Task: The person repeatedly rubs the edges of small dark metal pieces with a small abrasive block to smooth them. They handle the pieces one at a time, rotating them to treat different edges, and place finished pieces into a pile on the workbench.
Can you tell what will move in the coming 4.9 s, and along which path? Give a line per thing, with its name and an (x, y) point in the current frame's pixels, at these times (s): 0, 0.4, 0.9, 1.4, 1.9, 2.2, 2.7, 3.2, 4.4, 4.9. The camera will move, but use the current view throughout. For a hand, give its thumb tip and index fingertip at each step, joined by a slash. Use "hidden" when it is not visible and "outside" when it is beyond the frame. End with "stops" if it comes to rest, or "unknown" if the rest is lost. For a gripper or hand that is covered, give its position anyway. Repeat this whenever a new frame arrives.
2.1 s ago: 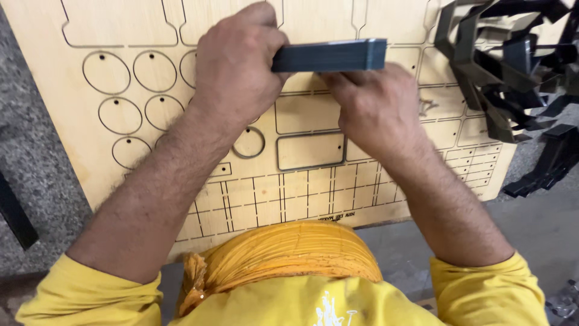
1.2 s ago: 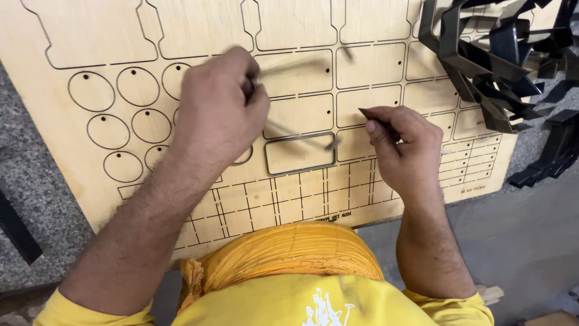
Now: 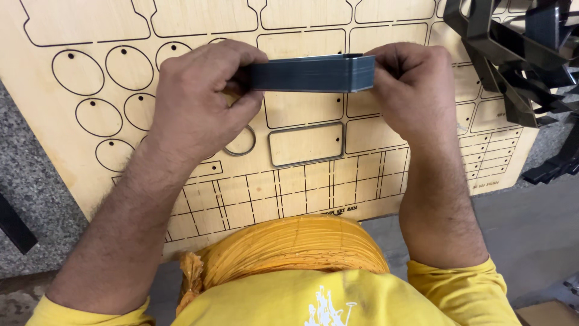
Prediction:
bent dark steel strip: (309, 73) (317, 69) (315, 71) (309, 72) (302, 79) (297, 83) (299, 88) (293, 93) (296, 94) (304, 94)
red pencil with string: (384, 67) (386, 66) (387, 67) (385, 68) (382, 71) (399, 65) (435, 54) (429, 54) (435, 53) (400, 67)
left hand: (260, 85)/(262, 58) (266, 86)/(264, 60) (269, 84)/(268, 66) (265, 86)/(266, 73) (268, 81)/(263, 76) (268, 81)/(262, 78) (271, 86)/(263, 82) (274, 86)/(261, 87) (268, 87)/(255, 89) (276, 81)/(252, 80)
right hand: (368, 63)/(363, 63) (365, 65)/(362, 63) (360, 64)/(363, 62) (358, 65)/(361, 65) (363, 67)/(367, 63) (395, 88)/(389, 66) (337, 79)/(331, 74) (328, 84)/(331, 81) (321, 69)/(331, 72) (386, 65)/(391, 58)

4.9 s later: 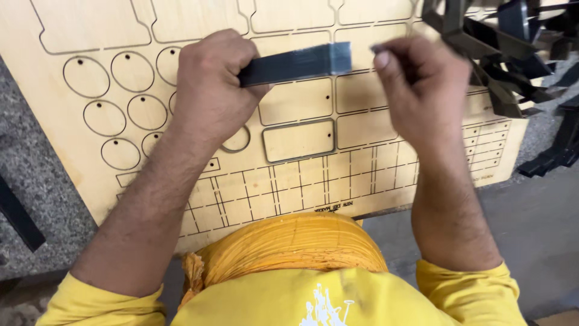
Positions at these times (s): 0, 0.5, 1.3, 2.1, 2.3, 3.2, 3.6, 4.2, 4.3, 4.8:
bent dark steel strip: (294, 65) (346, 89) (355, 84) (485, 62) (485, 62) hidden hidden hidden hidden hidden
red pencil with string: (389, 54) (404, 89) (429, 113) (437, 150) (449, 159) (576, 93) (538, 83) (526, 94) (524, 97) (510, 109)
bunch of bent steel strips: (470, 41) (470, 41) (470, 41) (470, 41) (470, 41) (445, 26) (440, 46) (440, 46) (439, 41) (432, 53)
bunch of bent steel strips: (525, 63) (525, 63) (525, 63) (525, 63) (525, 63) (488, 62) (480, 73) (477, 77) (479, 79) (474, 87)
left hand: (276, 74)/(253, 73) (290, 119)/(266, 65) (194, 101)/(178, 79) (198, 100)/(183, 74) (212, 114)/(198, 83) (412, 1)/outside (367, 22)/outside (382, 44)/(353, 14) (384, 46)/(354, 8) (380, 39)/(372, 4)
right hand: (376, 53)/(380, 47) (382, 85)/(389, 97) (374, 97)/(361, 86) (421, 132)/(436, 126) (430, 148)/(447, 141) (429, 122)/(491, 66) (437, 125)/(454, 113) (444, 124)/(443, 112) (442, 125)/(442, 114) (434, 127)/(434, 119)

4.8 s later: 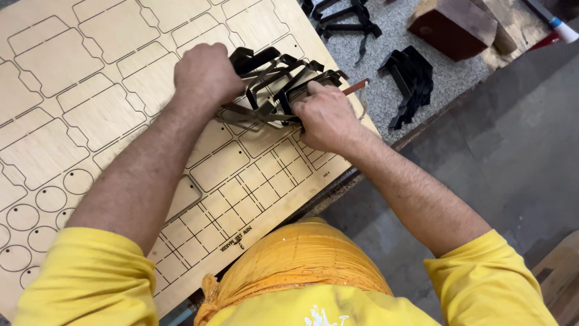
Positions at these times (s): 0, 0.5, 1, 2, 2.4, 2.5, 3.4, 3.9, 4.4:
red pencil with string: (353, 89) (361, 90) (411, 96) (564, 152) (570, 128) (569, 121) (555, 162) (435, 150) hidden
bunch of bent steel strips: (249, 83) (239, 89) (236, 95) (444, 58) (518, 19) (524, 10) outside outside hidden
bunch of bent steel strips: (300, 89) (302, 89) (333, 92) (532, 105) outside outside outside outside hidden
left hand: (236, 86)/(219, 68) (216, 88)/(214, 81) (215, 102)/(211, 92) (389, 67)/(386, 54) (462, 18)/(454, 10) (467, 12)/(458, 7) (444, 28)/(426, 11) (252, 115)/(235, 95) (217, 191)/(203, 174)
right hand: (313, 125)/(310, 120) (311, 127)/(313, 121) (345, 133)/(344, 111) (474, 155)/(488, 142) (515, 112)/(517, 105) (517, 101)/(516, 98) (496, 136)/(508, 111) (438, 155)/(425, 139) (389, 107)/(425, 63)

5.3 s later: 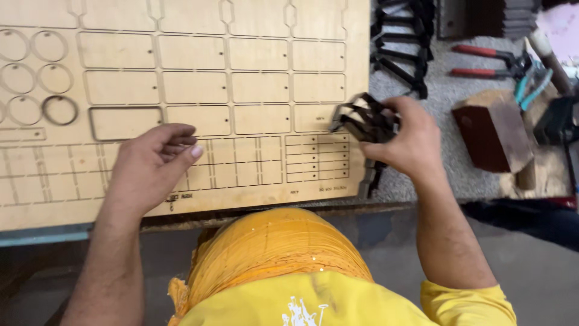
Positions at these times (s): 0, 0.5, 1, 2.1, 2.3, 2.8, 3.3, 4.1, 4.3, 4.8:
red pencil with string: hidden hidden (381, 168) (399, 164) (397, 164) (406, 169) (414, 149) (447, 79) (389, 70) hidden
nested stack of black steel strips: (366, 125) (313, 105) stops
plywood die board: (172, 91) (172, 91) (168, 98) (186, 72) (185, 68) (194, 79) (198, 76) (168, 61) (179, 55) (199, 37)
left hand: (199, 149)/(192, 130) (145, 175)/(136, 154) (24, 211)/outside (5, 191)/outside (5, 179)/outside (20, 198)/(5, 204) (25, 200)/(15, 207) (71, 212)/(92, 214) (108, 198)/(129, 196) (186, 174)/(202, 174)
right hand: (366, 143)/(387, 105) (304, 128)/(330, 67) (362, 169)/(378, 164) (382, 168)/(399, 167) (381, 167)/(397, 166) (389, 169)/(405, 168) (398, 149)/(409, 147) (390, 45)/(408, 37) (374, 63)/(383, 65) (264, 169)/(268, 161)

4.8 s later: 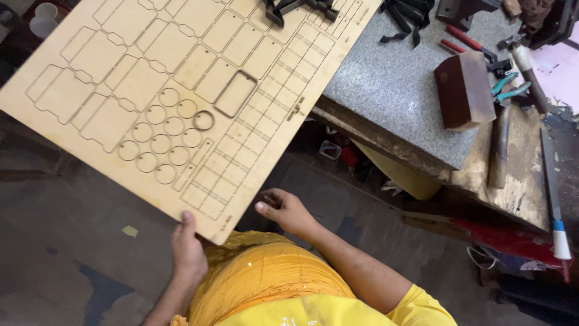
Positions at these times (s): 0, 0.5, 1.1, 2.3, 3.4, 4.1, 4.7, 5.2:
red pencil with string: hidden hidden hidden (290, 206) (355, 202) (392, 145) (375, 166) (397, 164)
plywood die board: (194, 77) (240, 83) (253, 91) (171, 85) (210, 77) (220, 66) (191, 61) (196, 101)
left hand: (186, 211)/(200, 209) (151, 164)/(141, 163) (142, 170)/(139, 178) (193, 195)/(203, 192) (176, 184)/(178, 177) (226, 175)/(237, 178) (195, 177)/(202, 187) (200, 229)/(191, 229)
right hand: (258, 206)/(261, 194) (322, 193)/(316, 194) (366, 180)/(357, 182) (277, 206)/(280, 198) (343, 200)/(339, 191) (383, 137)/(387, 138) (367, 152)/(370, 155) (388, 157)/(393, 158)

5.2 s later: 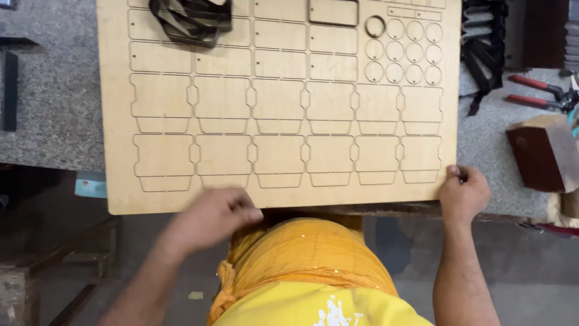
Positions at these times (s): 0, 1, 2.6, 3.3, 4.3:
red pencil with string: (462, 177) (482, 202) (399, 175) (378, 175) (393, 180)
nested stack of black steel strips: (192, 18) (192, 18) (327, 112) (312, 111) (312, 111)
plywood die board: (280, 81) (288, 135) stops
left hand: (254, 212)/(244, 211) (174, 93)/(162, 73) (315, 128)/(306, 90) (297, 149)/(291, 151) (322, 170)/(305, 131)
right hand: (452, 169)/(457, 171) (464, 198)/(473, 197) (382, 163)/(390, 167) (351, 166)/(365, 154) (356, 180)/(356, 180)

